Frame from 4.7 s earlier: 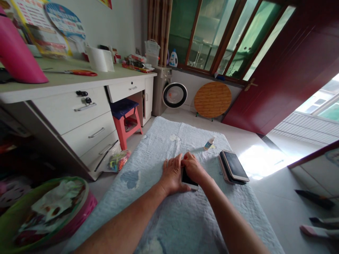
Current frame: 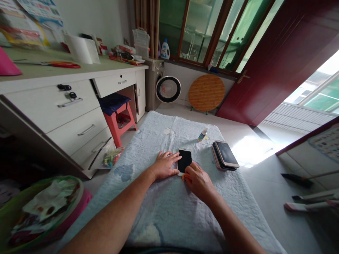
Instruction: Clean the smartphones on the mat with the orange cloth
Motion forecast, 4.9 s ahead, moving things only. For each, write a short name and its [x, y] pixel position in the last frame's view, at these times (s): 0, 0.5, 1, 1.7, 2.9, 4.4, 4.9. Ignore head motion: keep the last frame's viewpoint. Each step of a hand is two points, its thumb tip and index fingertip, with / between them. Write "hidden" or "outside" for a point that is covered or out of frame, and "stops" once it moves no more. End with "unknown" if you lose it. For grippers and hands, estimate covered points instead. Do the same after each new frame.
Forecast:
small orange cloth: [184, 178] [180, 176] [187, 173] [183, 150] [189, 164] [192, 176] [199, 159]
right hand: [187, 176]/[186, 177] [185, 176]/[183, 177] [192, 174]/[189, 176] [186, 148]/[184, 150] [192, 164]/[188, 164] [195, 175]/[193, 179] [203, 161]/[200, 160]

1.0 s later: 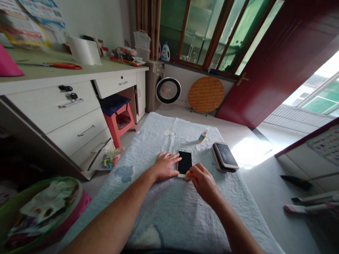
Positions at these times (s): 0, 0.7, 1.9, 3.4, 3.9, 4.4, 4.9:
small orange cloth: [188, 174] [183, 151] [189, 166] [192, 178] [199, 161] [197, 164] [196, 164]
left hand: [178, 174]/[182, 159] [182, 180]/[183, 159] [180, 180]/[182, 158] [182, 180]/[182, 158] [183, 174]/[180, 155] [177, 159]/[180, 157] [186, 179]/[186, 159]
right hand: [193, 175]/[190, 177] [186, 150]/[184, 151] [192, 165]/[188, 165] [196, 177]/[194, 180] [203, 162]/[200, 162] [201, 165]/[198, 166] [201, 165]/[198, 165]

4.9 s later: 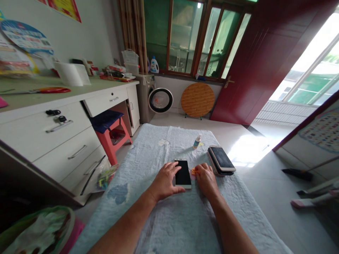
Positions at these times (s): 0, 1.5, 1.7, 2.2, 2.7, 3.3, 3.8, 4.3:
white smartphone: [183, 174] [176, 165] [176, 167] [182, 174] stops
small orange cloth: [193, 171] [188, 175] [189, 174] [189, 170] [183, 173] [183, 175] [182, 185] [180, 161]
left hand: [184, 190]/[182, 168] [175, 178]/[178, 158] [175, 177]/[174, 158] [183, 188]/[181, 163] [182, 192]/[178, 168] [183, 193]/[178, 173] stops
right hand: [198, 172]/[195, 173] [189, 171]/[189, 170] [189, 169]/[189, 169] [192, 170]/[187, 168] [187, 174]/[183, 173] [186, 175]/[182, 175] [187, 183]/[183, 186] [184, 160]/[180, 162]

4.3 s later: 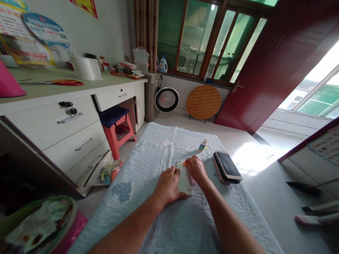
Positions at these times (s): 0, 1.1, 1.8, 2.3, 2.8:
right hand: [188, 163]/[185, 165] [186, 161]/[185, 163] [184, 160]/[182, 162] [192, 164]/[191, 167] [193, 178]/[193, 183]

